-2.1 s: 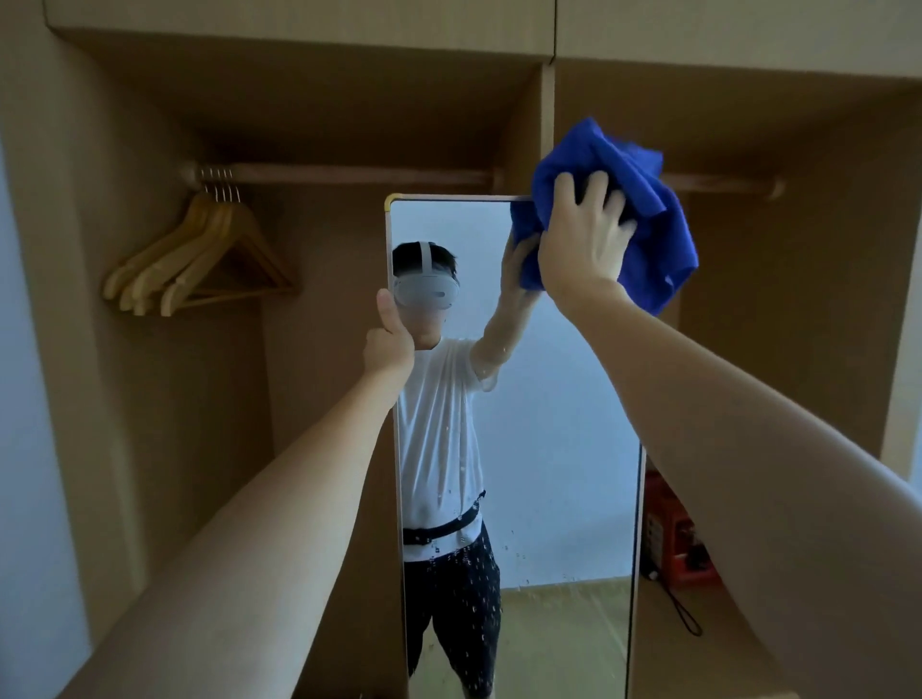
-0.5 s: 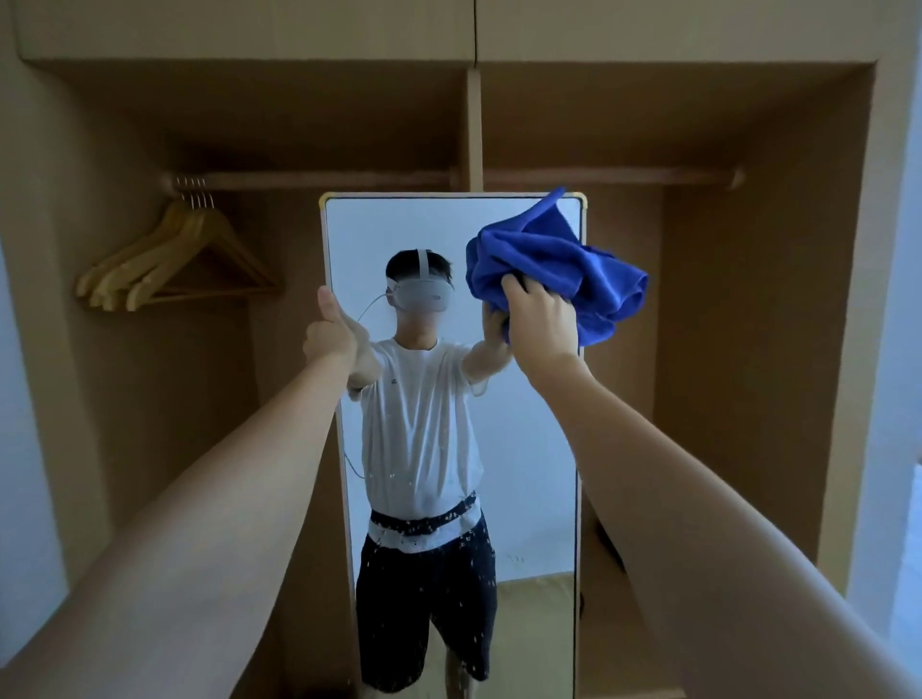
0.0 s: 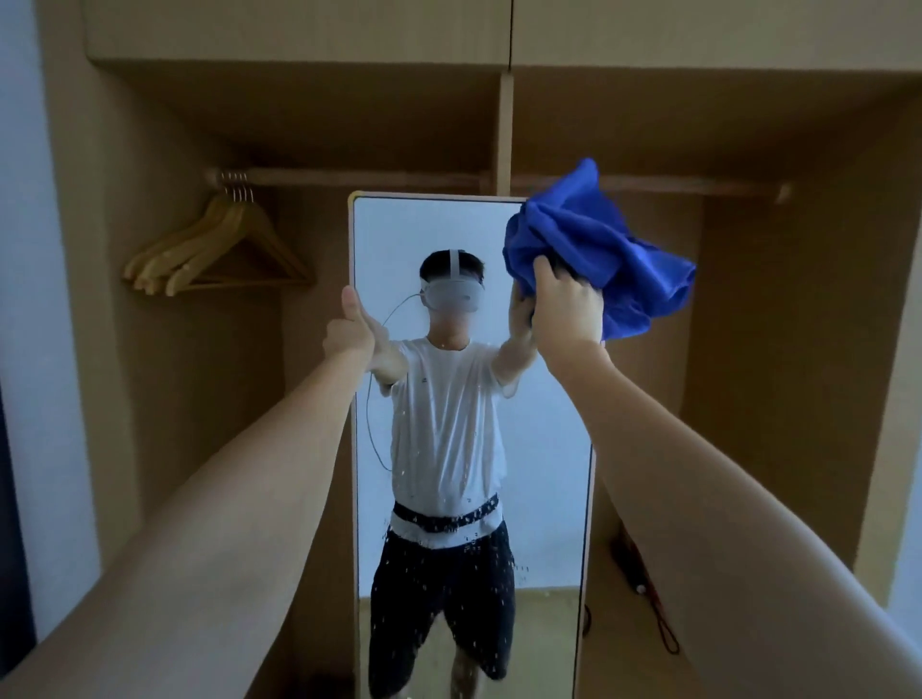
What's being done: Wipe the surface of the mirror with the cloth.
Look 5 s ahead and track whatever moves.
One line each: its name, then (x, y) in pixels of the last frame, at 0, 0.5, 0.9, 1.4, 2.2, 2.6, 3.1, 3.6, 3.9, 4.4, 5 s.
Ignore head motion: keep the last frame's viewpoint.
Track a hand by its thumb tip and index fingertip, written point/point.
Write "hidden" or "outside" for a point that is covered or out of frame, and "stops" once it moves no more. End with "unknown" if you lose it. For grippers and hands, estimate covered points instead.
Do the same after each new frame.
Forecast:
blue cloth: (596, 257) (622, 239) (610, 267) (614, 304) (618, 227) (611, 304) (600, 310) (590, 303) (581, 292) (554, 323) (525, 322)
right hand: (545, 290)/(546, 275) (572, 279)/(570, 246) (578, 299)/(575, 265) (574, 328)/(586, 290) (582, 257)/(587, 220) (571, 323)/(573, 295) (564, 331)/(564, 304) (542, 323)/(544, 305) (552, 300)/(550, 292) (525, 336)/(524, 332) (492, 331)/(491, 337)

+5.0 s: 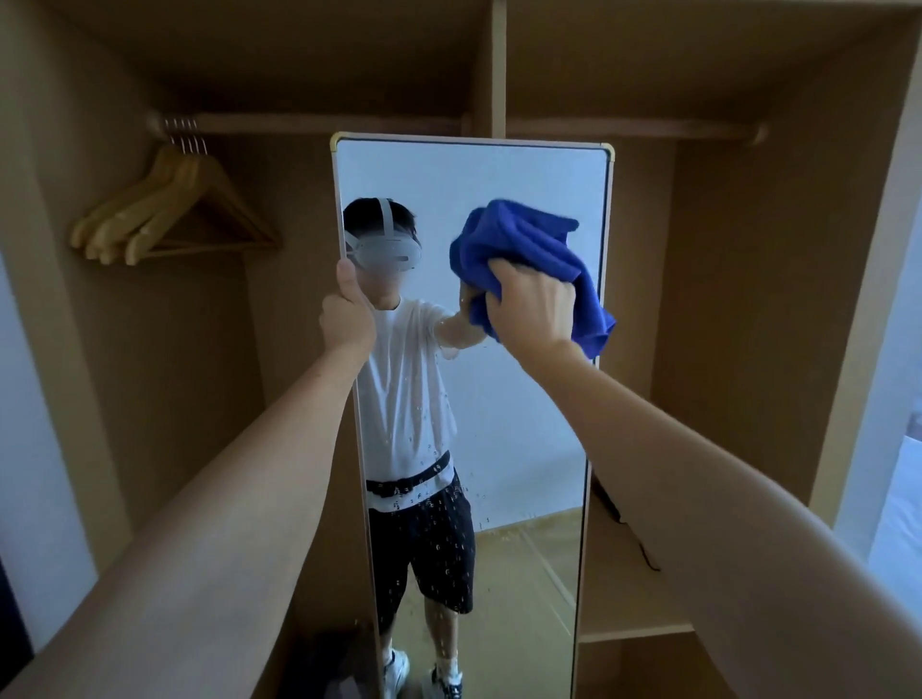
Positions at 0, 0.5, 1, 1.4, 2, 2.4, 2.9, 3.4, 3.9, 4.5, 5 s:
blue cloth: (533, 274) (513, 313) (492, 304) (473, 241) (455, 254) (430, 291) (420, 285) (417, 254) (411, 248) (408, 266) (416, 284)
left hand: (341, 264)/(355, 297) (343, 266)/(361, 295) (342, 267)/(367, 303) (340, 260)/(364, 304) (337, 269)/(365, 306) (350, 265)/(389, 300) (343, 287)/(377, 297) (350, 335)/(363, 336) (351, 345)/(353, 348) (354, 358)/(360, 363) (356, 371)/(366, 381)
right hand: (501, 285)/(496, 292) (477, 333)/(472, 336) (443, 327)/(442, 314) (417, 232)/(421, 222) (399, 231)/(401, 226) (383, 287)/(385, 287) (375, 292)/(377, 298) (373, 281)/(369, 269) (374, 272)/(362, 262) (369, 292)/(352, 273) (393, 317)/(374, 304)

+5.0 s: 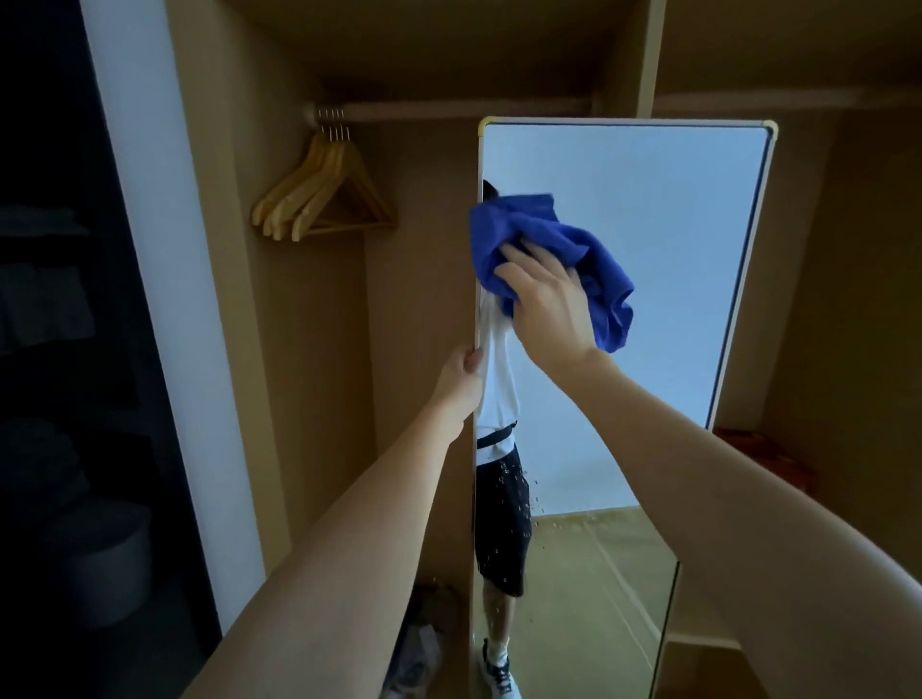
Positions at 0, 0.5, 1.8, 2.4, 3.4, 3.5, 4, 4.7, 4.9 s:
blue cloth: (549, 268) (546, 321) (544, 354) (555, 357) (555, 353) (575, 321) (600, 340) (629, 320) (612, 381)
left hand: (479, 347)/(485, 357) (477, 366)/(483, 361) (479, 375)/(478, 360) (479, 378)/(485, 379) (478, 380)/(482, 384) stops
right hand: (523, 298)/(506, 285) (524, 359)/(503, 348) (525, 381)/(506, 375) (544, 378)/(528, 366) (540, 377)/(523, 362) (555, 344)/(540, 326) (582, 358)/(566, 343) (614, 327)/(606, 307) (601, 402)/(590, 384)

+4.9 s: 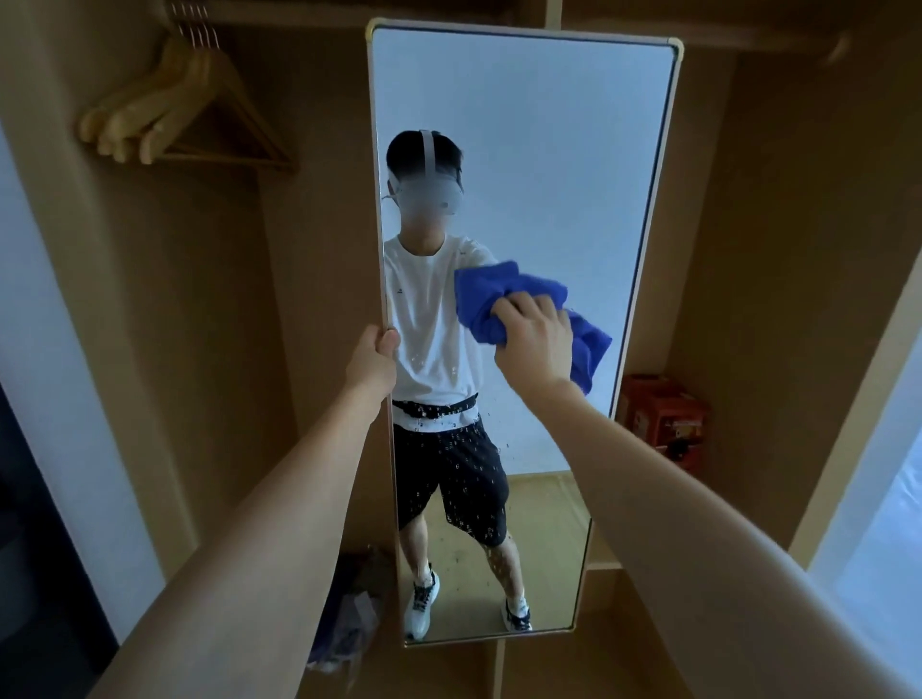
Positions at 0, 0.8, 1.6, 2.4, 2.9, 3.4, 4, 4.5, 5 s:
blue cloth: (529, 321) (546, 346) (603, 294) (615, 336) (631, 277) (634, 281) (612, 387) (625, 314) (613, 312)
right hand: (518, 344)/(507, 326) (532, 332)/(533, 300) (596, 270)/(603, 242) (611, 320)/(608, 279) (640, 250)/(642, 215) (645, 259)/(640, 228) (618, 366)/(616, 351) (629, 286)/(633, 255) (622, 286)/(625, 267)

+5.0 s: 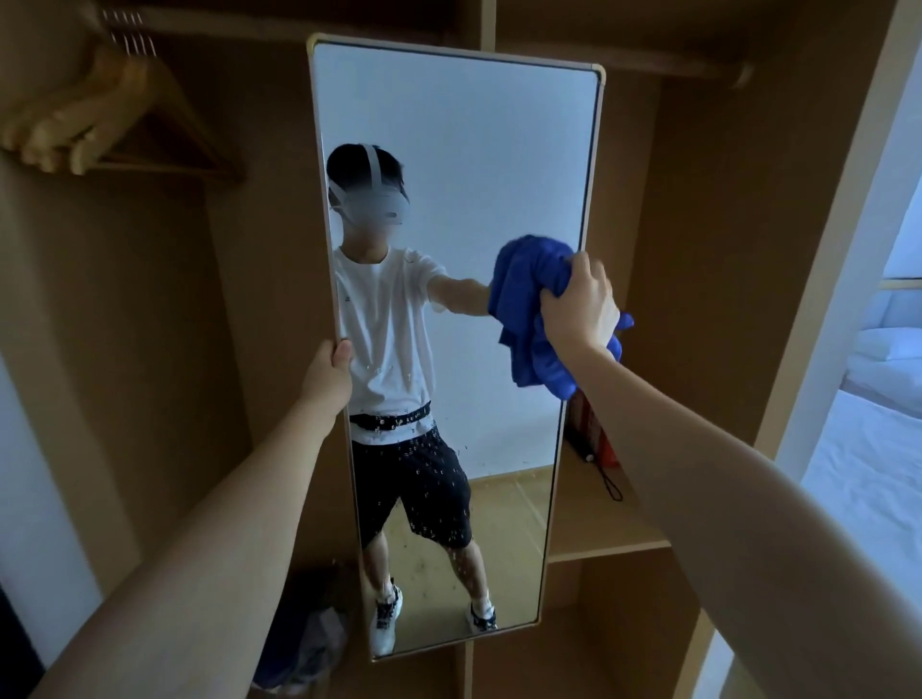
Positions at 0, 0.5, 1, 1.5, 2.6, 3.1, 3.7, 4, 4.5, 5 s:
blue cloth: (556, 314) (526, 365) (486, 399) (459, 387) (412, 356) (404, 305) (415, 310) (422, 379) (440, 361) (459, 330)
left hand: (343, 338)/(351, 354) (344, 339)/(345, 344) (344, 342)/(336, 344) (345, 348)/(337, 350) (336, 352)/(346, 359) (337, 356)/(341, 360) stops
right hand: (563, 290)/(565, 272) (526, 335)/(527, 323) (482, 377)/(476, 361) (449, 383)/(444, 358) (411, 356)/(400, 332) (400, 289)/(379, 265) (408, 291)/(389, 268) (411, 380)/(395, 362) (436, 360)/(425, 335) (453, 318)/(445, 285)

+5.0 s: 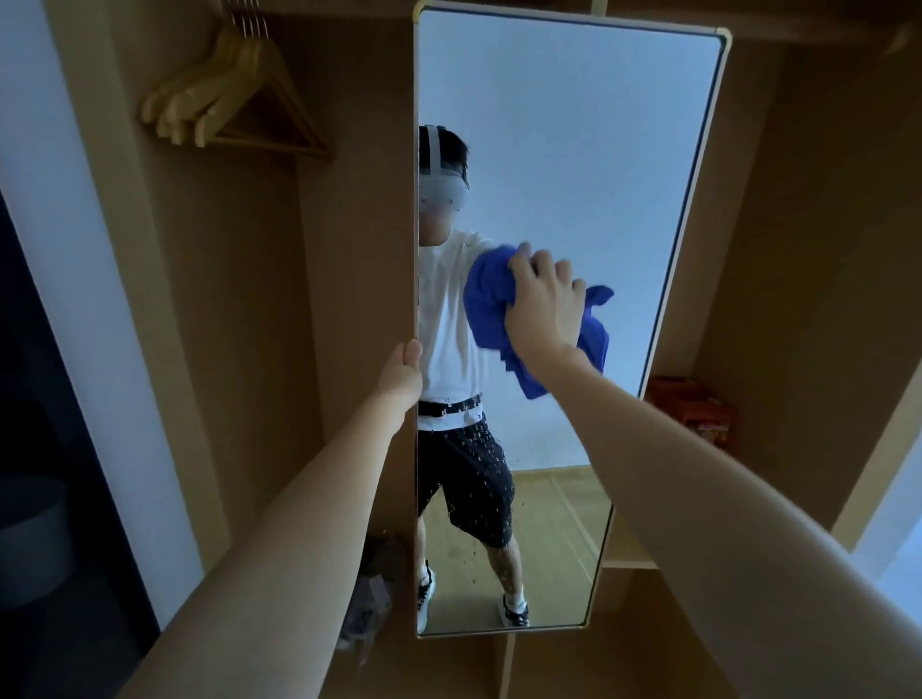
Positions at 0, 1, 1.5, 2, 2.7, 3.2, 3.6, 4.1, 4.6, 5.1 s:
blue cloth: (536, 316) (575, 355) (570, 405) (490, 332) (486, 394) (493, 407) (491, 359) (498, 333) (509, 339) (506, 390)
left hand: (412, 336)/(410, 343) (413, 339)/(413, 345) (413, 344)/(416, 351) (416, 348)/(414, 357) (418, 376)/(429, 375) (420, 378)/(432, 378) (427, 373)/(425, 379) (412, 373)/(413, 381) (408, 376)/(412, 381) (410, 382)/(408, 386)
right hand: (532, 303)/(525, 269) (569, 339)/(558, 304) (563, 377)/(555, 348) (450, 339)/(460, 309) (460, 395)/(450, 368) (459, 411)/(447, 393) (462, 351)/(449, 335) (472, 325)/(463, 295) (485, 337)/(478, 307) (476, 393)/(464, 372)

